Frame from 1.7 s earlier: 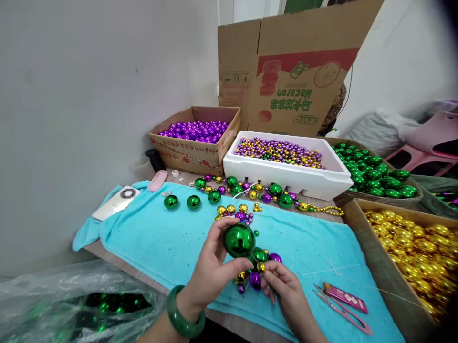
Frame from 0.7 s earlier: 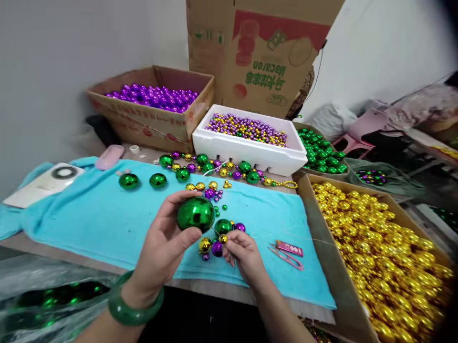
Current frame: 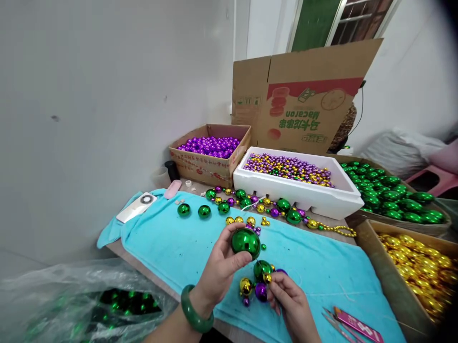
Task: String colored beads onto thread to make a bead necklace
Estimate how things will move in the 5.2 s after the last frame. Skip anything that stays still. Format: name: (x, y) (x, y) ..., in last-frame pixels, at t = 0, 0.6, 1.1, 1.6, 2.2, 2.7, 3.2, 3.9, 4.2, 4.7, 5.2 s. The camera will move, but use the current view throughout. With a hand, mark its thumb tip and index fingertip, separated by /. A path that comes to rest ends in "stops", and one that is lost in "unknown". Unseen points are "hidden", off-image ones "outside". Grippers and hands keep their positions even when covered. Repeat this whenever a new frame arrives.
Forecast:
large green bead: (245, 244) (243, 245) (238, 241) (235, 240) (238, 251) (244, 256) (217, 241) (207, 252) (204, 243) (202, 243) (207, 244)
partly strung bead necklace: (259, 284) (259, 285) (258, 284) (259, 285) (256, 284) (247, 290) (235, 279) (251, 268) (233, 265) (229, 264) (244, 267)
long beading needle: (257, 268) (256, 265) (254, 261) (251, 262) (253, 267) (238, 239) (205, 217) (193, 226) (184, 215) (192, 222) (188, 230)
left hand: (250, 252)/(243, 227) (248, 253)/(243, 230) (240, 246)/(238, 225) (239, 245)/(234, 225) (242, 271)/(239, 232) (244, 267)/(244, 235) (205, 205)/(210, 211) (208, 232)/(210, 232) (199, 222)/(198, 223) (196, 217)/(194, 217) (197, 214)/(189, 215)
right hand: (269, 281)/(266, 283) (269, 283)/(267, 286) (267, 283)/(266, 286) (266, 283)/(264, 287) (262, 282)/(262, 286) (255, 273)/(255, 277) (232, 244)/(231, 241) (208, 238)/(203, 239) (289, 275)/(281, 271) (297, 291)/(289, 287) (324, 279)/(319, 281)

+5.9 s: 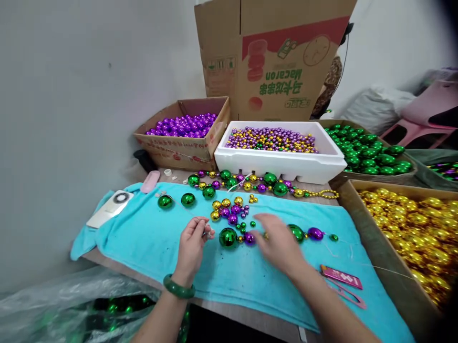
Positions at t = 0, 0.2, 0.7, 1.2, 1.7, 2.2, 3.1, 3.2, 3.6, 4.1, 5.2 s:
partly strung bead necklace: (267, 235) (267, 239) (277, 238) (272, 238) stops
long beading needle: (205, 232) (177, 209) (206, 215) (232, 220) (264, 224) (276, 218) (256, 225) (256, 225) (258, 227) (251, 231) (244, 236)
small light purple bead: hidden hidden hidden hidden hidden hidden (233, 198) (232, 198) (246, 213) (262, 242) (262, 247)
left hand: (206, 221)/(207, 222) (191, 215)/(191, 215) (187, 213)/(190, 213) (244, 246)/(255, 245) (252, 210)/(252, 213) (251, 208)/(254, 213) (232, 196)/(236, 194) (231, 196)/(235, 194) (227, 195)/(231, 198) (220, 217)/(216, 210) (222, 229)/(218, 214)
right hand: (257, 231)/(254, 218) (213, 244)/(204, 235) (234, 225)/(230, 223) (244, 247)/(244, 243) (278, 251)/(275, 251) (284, 246)/(283, 250) (279, 251)/(277, 251) (279, 251)/(277, 251) (272, 247)/(271, 249) (268, 247)/(268, 251) (265, 251)/(266, 254)

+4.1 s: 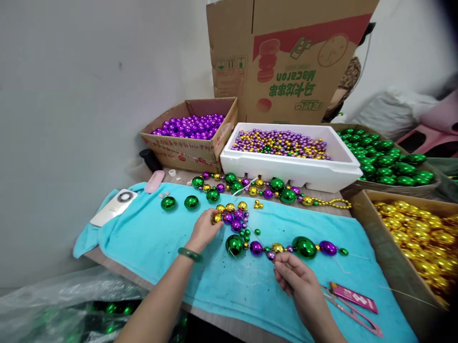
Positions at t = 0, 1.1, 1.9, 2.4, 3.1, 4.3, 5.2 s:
long beading needle: (259, 242) (252, 248) (254, 254) (254, 255) (247, 239) (281, 233) (253, 236)
small light purple bead: (271, 255) (270, 261) (267, 265) (264, 267) (255, 247) (292, 248) (276, 263)
medium gold bead: (217, 218) (222, 230) (223, 240) (235, 252) (243, 236) (285, 233) (263, 249)
small green bead: (257, 232) (257, 232) (257, 232) (257, 232) (257, 232) hidden (231, 210)
left hand: (226, 224)/(222, 216) (229, 239)/(225, 222) (236, 251)/(233, 228) (252, 265)/(246, 238) (234, 240)/(235, 222) (263, 234)/(263, 235) (229, 210)/(229, 204)
right hand: (278, 263)/(277, 266) (274, 267)/(275, 269) (270, 268)/(270, 270) (265, 270)/(265, 273) (258, 248)/(260, 253) (295, 252)/(294, 256) (281, 269)/(280, 272)

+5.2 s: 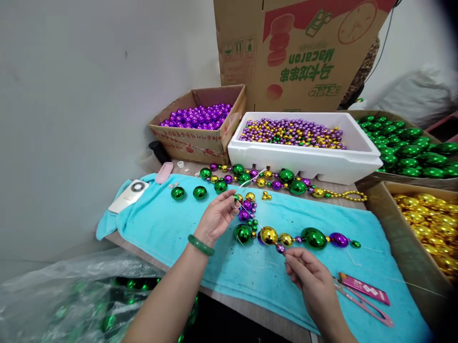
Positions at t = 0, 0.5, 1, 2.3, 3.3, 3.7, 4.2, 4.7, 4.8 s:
long beading needle: (258, 224) (257, 230) (276, 210) (250, 228) (256, 234) (251, 234) (266, 231) (287, 214) (292, 210)
small light purple bead: (281, 249) (271, 246) (291, 241) (271, 249) (274, 254) (267, 265) hidden hidden hidden
medium gold bead: (268, 235) (262, 234) (284, 227) (260, 238) (264, 243) (261, 258) (282, 280) stops
small green bead: (236, 198) (250, 220) (279, 214) (252, 227) (256, 234) (257, 248) (265, 256) (277, 267) (277, 267)
medium purple bead: hidden hidden (237, 208) (227, 205) (247, 223) (250, 233) (270, 273) (277, 260) (277, 260)
left hand: (235, 198)/(235, 193) (257, 226)/(248, 200) (238, 206)/(244, 206) (227, 208)/(224, 198) (241, 216)/(245, 215) (245, 219)/(245, 222) (265, 216)/(267, 217) (263, 200)/(267, 201) (267, 200)/(269, 201)
right hand: (285, 254)/(284, 257) (274, 251)/(274, 254) (291, 244)/(293, 247) (274, 254)/(274, 257) (276, 257)/(274, 251) (277, 266)/(274, 262) (274, 258)/(274, 260) (292, 250)/(291, 250) (296, 251)/(294, 250)

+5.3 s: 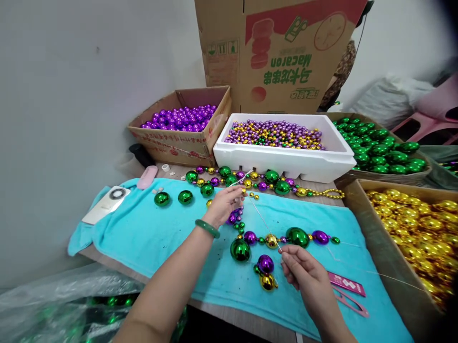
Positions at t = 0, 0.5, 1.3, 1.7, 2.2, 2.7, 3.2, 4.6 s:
partly strung bead necklace: (271, 241) (271, 241) (270, 246) (267, 249) (257, 241) stops
long beading needle: (264, 223) (255, 230) (293, 212) (298, 222) (304, 233) (264, 224) (250, 238) (245, 258)
small light purple bead: hidden hidden hidden (248, 266) (226, 246) stops
medium gold bead: (268, 281) (268, 281) (266, 279) (235, 253) stops
medium purple bead: (266, 264) (266, 264) (276, 275) (260, 265) stops
small gold bead: (243, 191) (232, 195) (298, 256) outside (315, 267) (276, 252) (261, 256) (255, 269)
large green bead: (162, 199) (162, 199) (162, 199) (162, 199) (162, 199) (161, 200) (179, 202) (229, 252)
left hand: (243, 191)/(247, 190) (230, 194)/(231, 195) (279, 297)/(279, 261) (244, 265)/(251, 259) (214, 237)/(227, 226) (169, 203)/(165, 193) (185, 211)/(176, 194) (236, 276)/(227, 232)
right hand: (282, 252)/(278, 253) (274, 256)/(271, 257) (300, 265)/(298, 264) outside (317, 275)/(318, 274) (281, 260)/(281, 259) (265, 262)/(264, 264) (259, 271)/(259, 271)

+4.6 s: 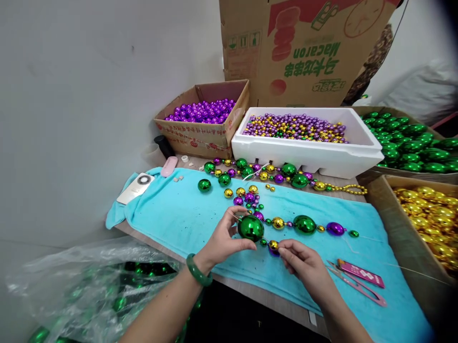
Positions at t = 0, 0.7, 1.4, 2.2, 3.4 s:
long beading needle: (263, 238) (262, 233) (285, 202) (269, 210) (270, 219)
small gold bead: (273, 246) (279, 248) (311, 242) (298, 239) (291, 242)
large green bead: (250, 229) (268, 237) (302, 225) (287, 223) (281, 227)
small light purple bead: hidden hidden hidden (252, 189) (266, 213)
left hand: (257, 249)/(247, 213) (260, 225)/(266, 225) unknown
right hand: (277, 248)/(276, 251) (280, 249)/(280, 254) (311, 245)/(309, 244) (304, 244)/(302, 247) (295, 247)/(295, 244)

